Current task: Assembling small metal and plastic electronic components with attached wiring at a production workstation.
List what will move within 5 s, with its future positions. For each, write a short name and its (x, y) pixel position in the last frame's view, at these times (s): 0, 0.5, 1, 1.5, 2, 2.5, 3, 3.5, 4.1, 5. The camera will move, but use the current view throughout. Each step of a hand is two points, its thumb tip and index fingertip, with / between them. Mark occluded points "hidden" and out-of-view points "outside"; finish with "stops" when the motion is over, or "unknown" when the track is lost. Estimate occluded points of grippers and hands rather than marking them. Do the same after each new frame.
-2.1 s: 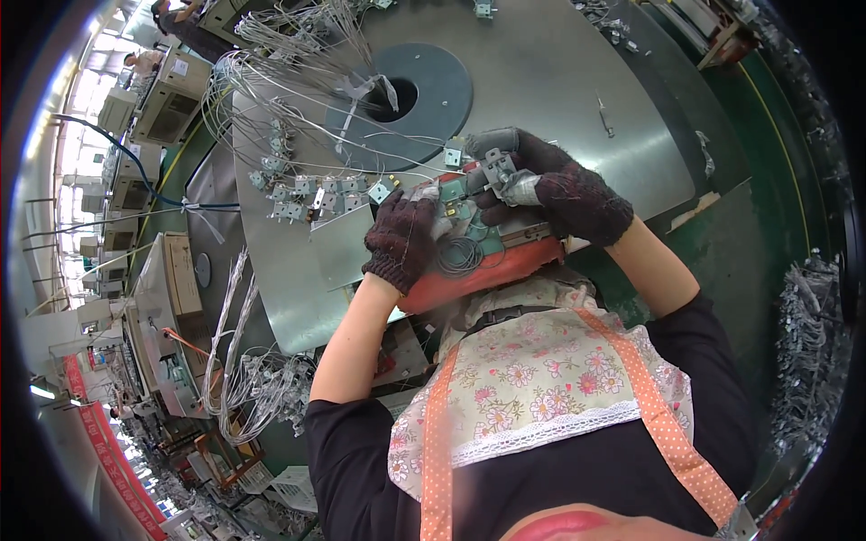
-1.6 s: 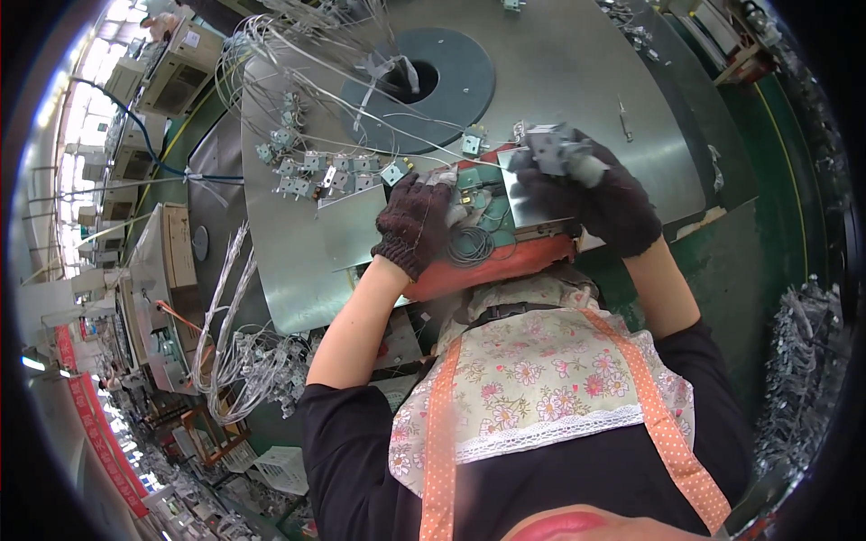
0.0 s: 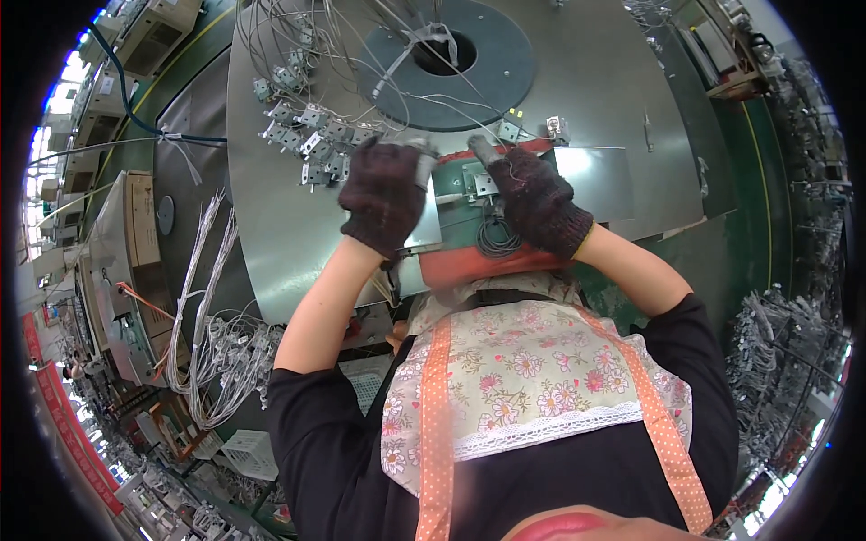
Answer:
metal thermostat with thin wire: (486, 184) (495, 176) (487, 176) (478, 183) (474, 187) (470, 182) (471, 186) (477, 185) (492, 189) (381, 148)
metal thermostat with thin wire: (556, 128) (552, 139) (593, 108) (661, 158) (609, 190) (570, 148) (576, 155) (599, 157) (573, 209) (484, 185)
left hand: (433, 165)/(423, 155) (484, 197)/(484, 170) (492, 200)/(485, 162) (498, 203)/(483, 163) (495, 201)/(484, 160) (485, 201)/(477, 158) (491, 196)/(479, 162) (492, 198)/(481, 160) (490, 193)/(493, 165) (387, 150)/(375, 145)
right hand: (498, 200)/(480, 156) (543, 153)/(519, 117) (600, 117)/(578, 100) (646, 157)/(656, 113) (641, 188)/(623, 162) (627, 155)/(577, 119) (619, 183)/(572, 129) (639, 182)/(594, 135) (578, 227)/(561, 189) (505, 192)/(492, 175)

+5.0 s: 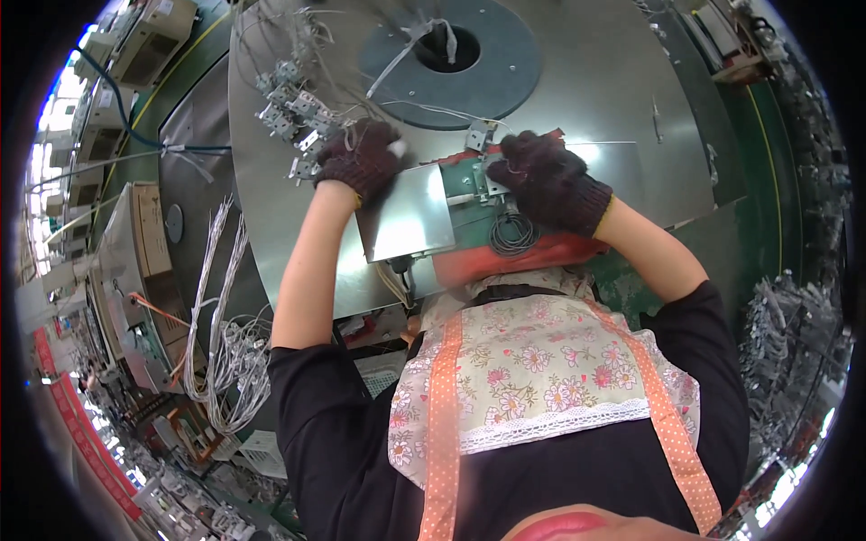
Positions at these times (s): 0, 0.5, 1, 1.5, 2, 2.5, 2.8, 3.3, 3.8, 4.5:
metal thermostat with thin wire: (388, 146) (369, 158) (369, 158) (369, 158) (369, 158) (369, 158) (369, 158) (369, 158) (369, 158) hidden
metal thermostat with thin wire: (494, 181) (502, 202) (507, 178) (505, 186) (490, 185) (486, 188) (485, 186) (487, 182) (488, 185) (454, 146)
metal thermostat with thin wire: (478, 138) (478, 138) (478, 138) (491, 94) (491, 120) (549, 83) (563, 140) (540, 138) stops
left hand: (395, 149)/(383, 144) (496, 189)/(491, 166) (505, 181)/(495, 175) (503, 184)/(497, 167) (499, 199)/(487, 165) (501, 199)/(488, 156) (495, 199)/(482, 161) (503, 196)/(494, 161) (502, 196)/(496, 159) (478, 161)/(469, 140)
right hand: (516, 188)/(502, 171) (505, 205)/(487, 138) (503, 125)/(471, 109) (505, 113)/(492, 101) (510, 137)/(511, 134) (549, 109)/(536, 83) (581, 171)/(527, 131) (549, 184)/(522, 111) (573, 156)/(527, 113) (547, 156)/(529, 131)

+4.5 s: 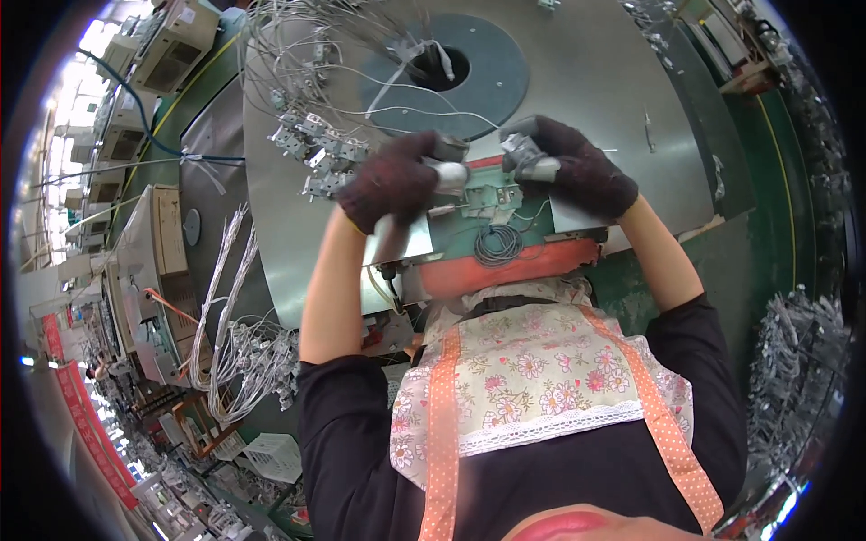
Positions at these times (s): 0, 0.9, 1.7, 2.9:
metal thermostat with thin wire: (444, 162) (369, 172) stops
metal thermostat with thin wire: (521, 153) (477, 194) (481, 201) (477, 196)
left hand: (460, 175)/(455, 156) (432, 172)/(428, 148) (479, 210)/(483, 174) (473, 207)/(469, 176)
right hand: (522, 168)/(507, 145) (495, 202)/(483, 179) (514, 172)/(499, 133) (509, 167)/(493, 139)

